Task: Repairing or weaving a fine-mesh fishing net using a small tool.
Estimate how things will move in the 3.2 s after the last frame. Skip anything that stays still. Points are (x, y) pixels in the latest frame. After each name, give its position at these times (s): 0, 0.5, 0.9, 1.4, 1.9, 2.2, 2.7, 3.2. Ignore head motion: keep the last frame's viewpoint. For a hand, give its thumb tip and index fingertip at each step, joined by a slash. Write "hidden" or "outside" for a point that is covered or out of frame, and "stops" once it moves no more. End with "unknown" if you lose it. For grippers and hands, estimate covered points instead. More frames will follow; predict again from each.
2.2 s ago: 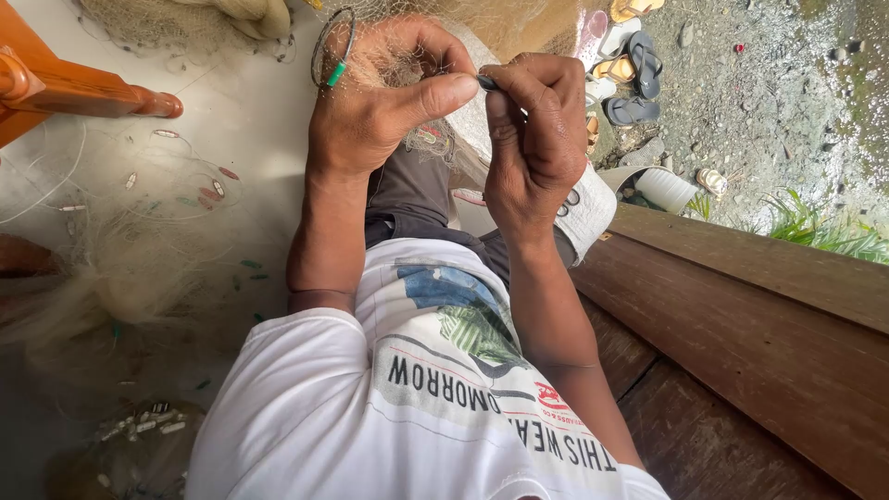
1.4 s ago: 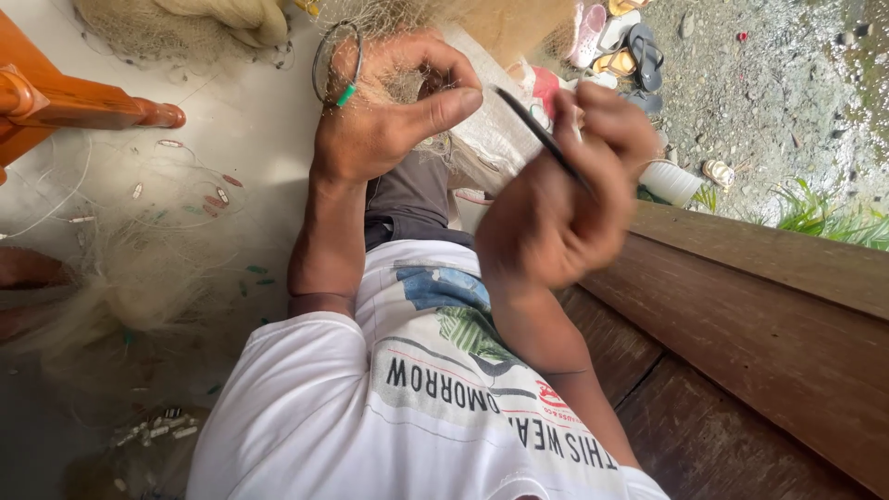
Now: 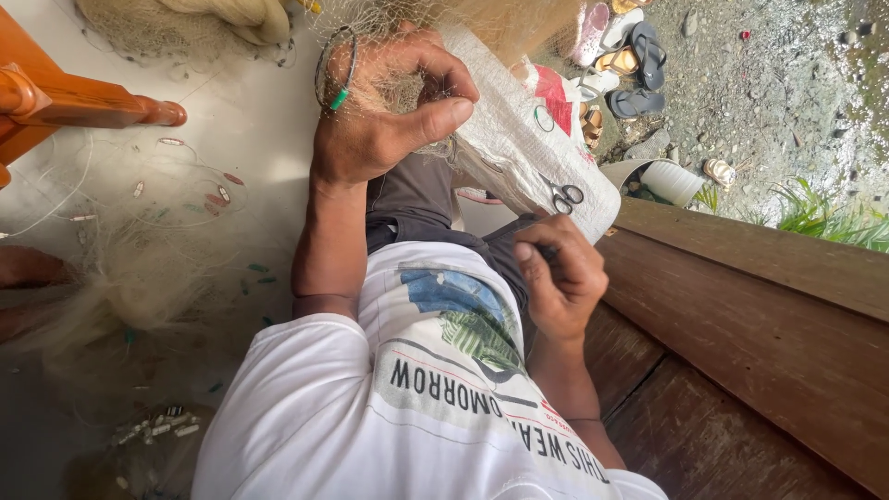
dark netting needle: (547, 253) (504, 265) (469, 265) (474, 258) (461, 266) (454, 280) hidden hidden
fine-mesh fishing net: (396, 78) (394, 78) (404, 84) (426, 60) (432, 61) (427, 64) (416, 76) (395, 88)
left hand: (465, 111)/(466, 100) (464, 116)/(464, 107) (476, 142)/(472, 144) (489, 88)/(484, 90) (488, 74)/(488, 75) (479, 71)/(483, 73) (438, 38)/(454, 19) (372, 34)/(392, 28)
right hand: (514, 248)/(515, 243) (473, 254)/(473, 248) (451, 251)/(440, 236) (456, 245)/(450, 229) (444, 253)/(436, 235) (440, 265)/(430, 253) (534, 234)/(524, 228) (554, 255)/(542, 252)

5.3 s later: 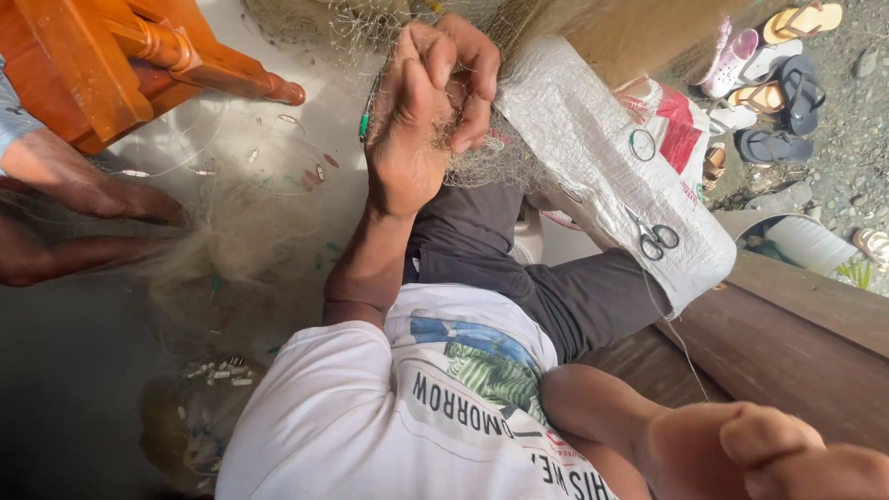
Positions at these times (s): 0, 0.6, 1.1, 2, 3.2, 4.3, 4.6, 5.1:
dark netting needle: hidden (718, 369) (689, 368) hidden (660, 250) (572, 155) (514, 276) (645, 132)
fine-mesh fishing net: (456, 97) (473, 93) (492, 47) (490, 10) (492, 57) (482, 102) (479, 101) (471, 103)
left hand: (425, 72)/(442, 83) (531, 99)/(476, 67) (519, 69)/outside (505, 77)/(476, 72) (523, 122)/(476, 109) (558, 166)/(492, 153) (549, 160)/(479, 149) (540, 156)/(470, 146)
right hand: outside/(885, 492) (718, 352)/(708, 338) (678, 341)/(661, 332) (656, 324)/(634, 322) (655, 260)/(687, 206) (569, 167)/(603, 128) (493, 293)/(513, 287) (643, 130)/(649, 116)

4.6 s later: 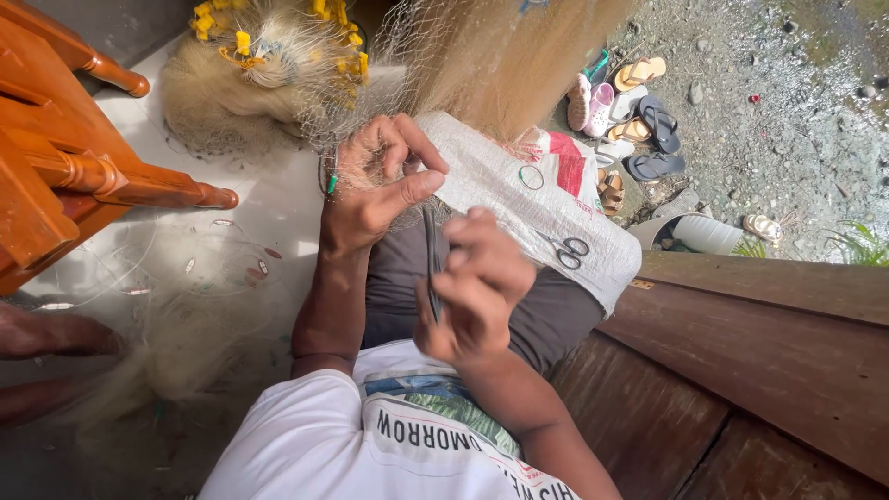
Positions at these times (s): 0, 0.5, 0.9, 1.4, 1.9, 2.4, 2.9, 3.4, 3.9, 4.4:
dark netting needle: (432, 264) (507, 146) (488, 132) (466, 196) (449, 188) (469, 269) (558, 298) (519, 243) (533, 259) (527, 253)
fine-mesh fishing net: (382, 146) (374, 147) (366, 150) (370, 148) (359, 143) (364, 139) (359, 137) (358, 142) stops
left hand: (445, 179)/(392, 182) (435, 175)/(382, 180) (421, 184)/(373, 177) (430, 168)/(378, 172) (415, 172)/(367, 164) (417, 171)/(370, 160) (412, 169)/(368, 159) (408, 173)/(366, 166) (408, 171)/(370, 165) (412, 172)/(373, 168)
right hand: (419, 281)/(433, 273) (506, 145)/(504, 133) (489, 127)/(483, 125) (463, 198)/(479, 178) (452, 187)/(467, 178) (466, 274)/(458, 248) (547, 298)/(549, 281) (484, 238)/(487, 227) (497, 251)/(500, 242) (494, 244)/(496, 231)

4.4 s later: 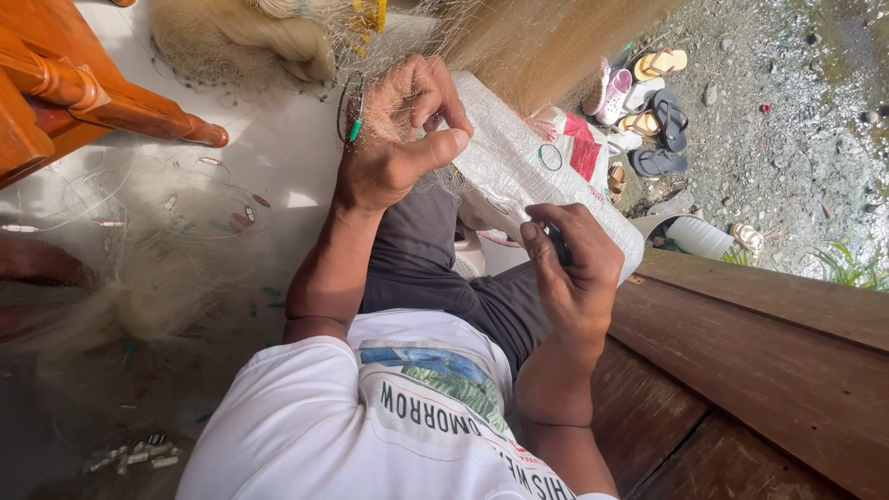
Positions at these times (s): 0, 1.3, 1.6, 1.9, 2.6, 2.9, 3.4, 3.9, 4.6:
dark netting needle: (557, 242) (537, 295) (591, 255) (603, 234) (579, 220) (575, 213) (591, 243) (551, 294) (545, 293)
fine-mesh fishing net: (406, 100) (412, 106) (412, 100) (406, 99) (399, 89) (406, 92) (413, 101) (434, 111) (435, 117)
left hand: (452, 139)/(413, 130) (458, 146)/(420, 128) (456, 140)/(420, 127) (463, 137)/(415, 121) (447, 97)/(395, 103) (438, 102)/(384, 103) (477, 132)/(415, 117) (493, 145)/(460, 144) (492, 148)/(482, 127)
right hand: (524, 229)/(528, 214) (512, 295)/(503, 287) (565, 249)/(561, 247) (583, 237)/(581, 226) (554, 219)/(550, 214) (553, 213)/(546, 207) (569, 240)/(562, 235) (522, 299)/(516, 287) (500, 294)/(497, 288)

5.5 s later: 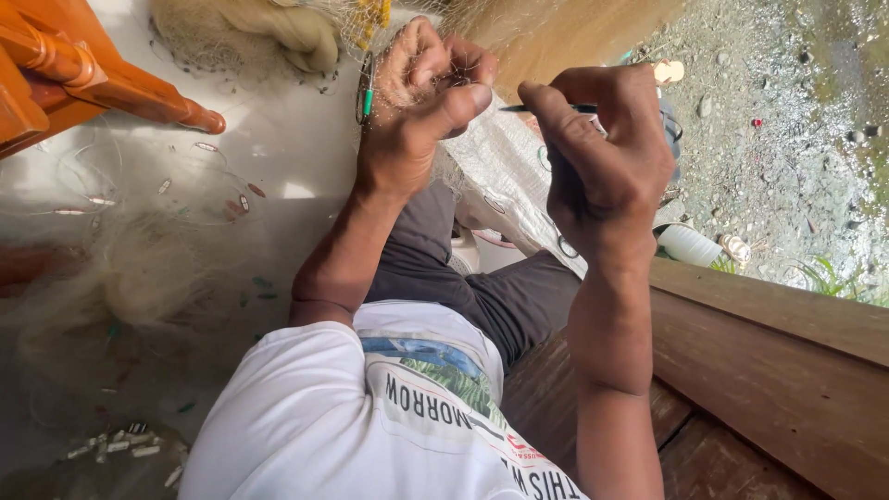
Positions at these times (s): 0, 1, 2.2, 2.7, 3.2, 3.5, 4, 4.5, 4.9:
dark netting needle: (556, 108) (518, 93) (499, 86) (540, 111) (535, 205) (615, 178) (545, 127) (491, 88) (499, 93)
fine-mesh fishing net: (420, 78) (418, 83) (420, 99) (420, 100) (418, 97) (422, 87) (412, 81) stops
left hand: (477, 104)/(429, 85) (477, 109)/(423, 90) (510, 107)/(485, 74) (495, 112)/(445, 106) (487, 106)/(456, 95) (476, 110)/(421, 89) (464, 110)/(414, 86) (461, 102)/(416, 84) (459, 110)/(413, 88)
right hand: (531, 111)/(515, 90) (537, 102)/(553, 61) (475, 84)/(485, 71) (536, 105)/(532, 115) (526, 215)/(501, 208) (589, 193)/(583, 179) (618, 192)/(601, 166) (495, 97)/(479, 76) (490, 101)/(483, 82)

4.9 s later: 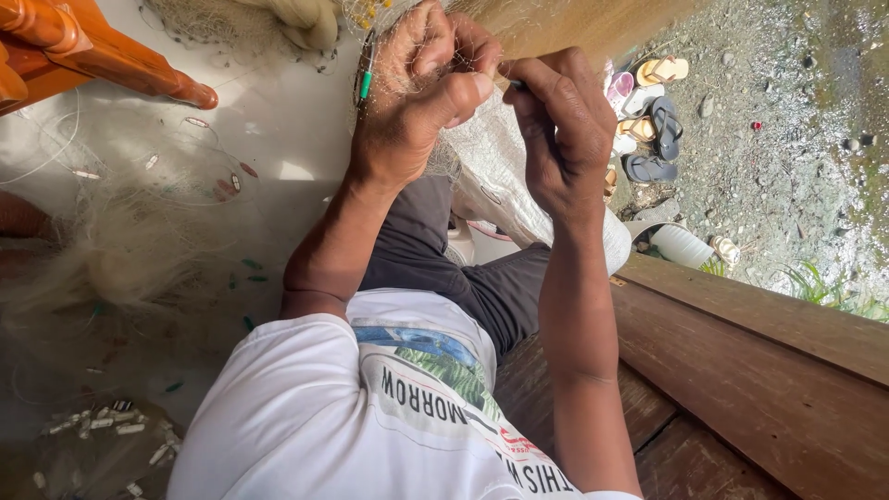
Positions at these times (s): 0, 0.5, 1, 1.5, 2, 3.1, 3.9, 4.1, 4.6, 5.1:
dark netting needle: (517, 83) (512, 80) (508, 84) (530, 82) (512, 92) (601, 138) (598, 247) (578, 263) (535, 289) (510, 312)
fine-mesh fishing net: (422, 67) (425, 69) (425, 70) (430, 79) (437, 79) (444, 85) (448, 89) (453, 88) (459, 97) (465, 114)
left hand: (475, 101)/(427, 74) (476, 99)/(436, 76) (478, 99)/(437, 78) (486, 104)/(441, 86) (493, 111)/(445, 86) (502, 112)/(451, 81) (506, 116)/(464, 85) (507, 119)/(463, 85) (515, 132)/(475, 101) (525, 152)/(508, 123)
right hand: (506, 92)/(501, 71) (502, 91)/(520, 72) (498, 89)/(509, 80) (512, 87)/(510, 88) (502, 91)/(523, 99) (564, 132)/(583, 113) (566, 236)/(574, 227) (547, 250)/(551, 241) (510, 287)/(510, 264) (484, 293)/(481, 289)

